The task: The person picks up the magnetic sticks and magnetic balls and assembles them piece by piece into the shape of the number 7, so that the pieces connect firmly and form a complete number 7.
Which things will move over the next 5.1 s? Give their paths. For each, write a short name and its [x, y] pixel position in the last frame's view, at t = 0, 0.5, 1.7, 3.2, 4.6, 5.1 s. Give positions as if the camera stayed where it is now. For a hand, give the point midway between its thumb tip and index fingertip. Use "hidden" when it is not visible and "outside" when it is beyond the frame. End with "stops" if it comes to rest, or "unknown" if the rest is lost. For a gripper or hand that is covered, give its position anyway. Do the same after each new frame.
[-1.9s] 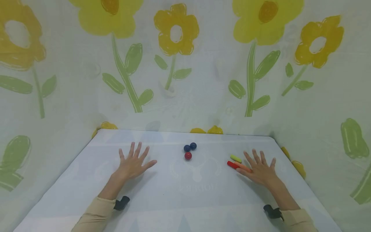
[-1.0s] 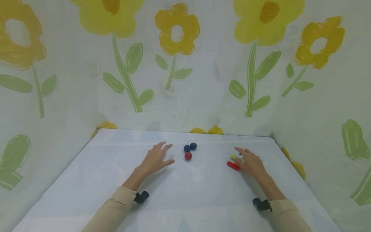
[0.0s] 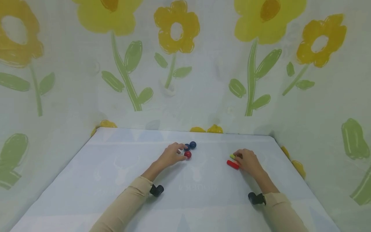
red magnetic ball: [188, 155] [188, 154] [189, 155] [189, 164] stops
left hand: [186, 154] [188, 156] [192, 157] [190, 166] stops

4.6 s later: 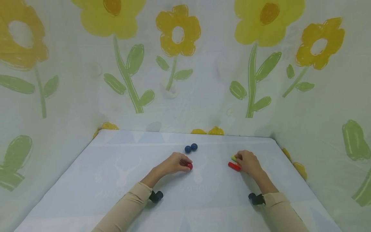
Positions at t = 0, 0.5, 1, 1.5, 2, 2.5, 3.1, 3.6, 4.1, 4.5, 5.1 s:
yellow-green magnetic stick: [235, 159] [235, 159] [234, 158] [232, 156] [229, 155] [224, 157] [219, 158] [216, 160] [213, 161] [210, 162] [206, 165]
right hand: [235, 160] [235, 160] [234, 158] [232, 156] [229, 156] [224, 157] [219, 159] [216, 161] [212, 162] [210, 164] [205, 166]

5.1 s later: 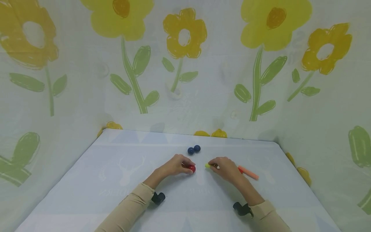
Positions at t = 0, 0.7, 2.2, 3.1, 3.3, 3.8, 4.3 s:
yellow-green magnetic stick: [209, 167] [206, 168] [202, 170] stops
right hand: [208, 168] [205, 170] [200, 171] stops

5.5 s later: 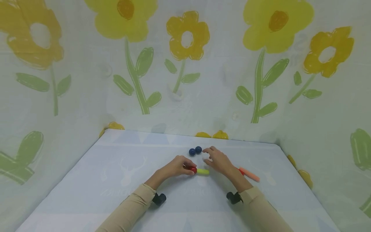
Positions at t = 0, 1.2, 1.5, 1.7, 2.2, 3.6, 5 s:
dark blue magnetic ball: [198, 150] [198, 150] [198, 150] [199, 150] [202, 152] [206, 155] [210, 163]
right hand: [202, 158] [197, 154] [197, 154] [197, 154] [198, 155] [203, 158] [207, 166]

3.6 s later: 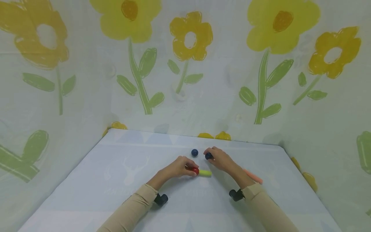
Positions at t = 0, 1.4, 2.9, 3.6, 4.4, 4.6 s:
dark blue magnetic ball: [209, 156] [212, 163] [214, 170] stops
right hand: [205, 159] [209, 167] [211, 173] stops

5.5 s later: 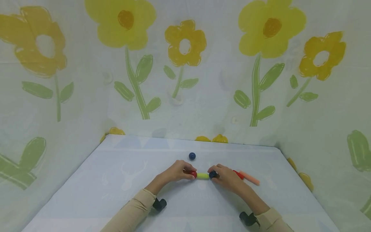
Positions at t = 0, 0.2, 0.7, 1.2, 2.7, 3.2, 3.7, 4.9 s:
right hand: [209, 178] [209, 178] [208, 178] [208, 178] [230, 173] [241, 173] [247, 177] [247, 179]

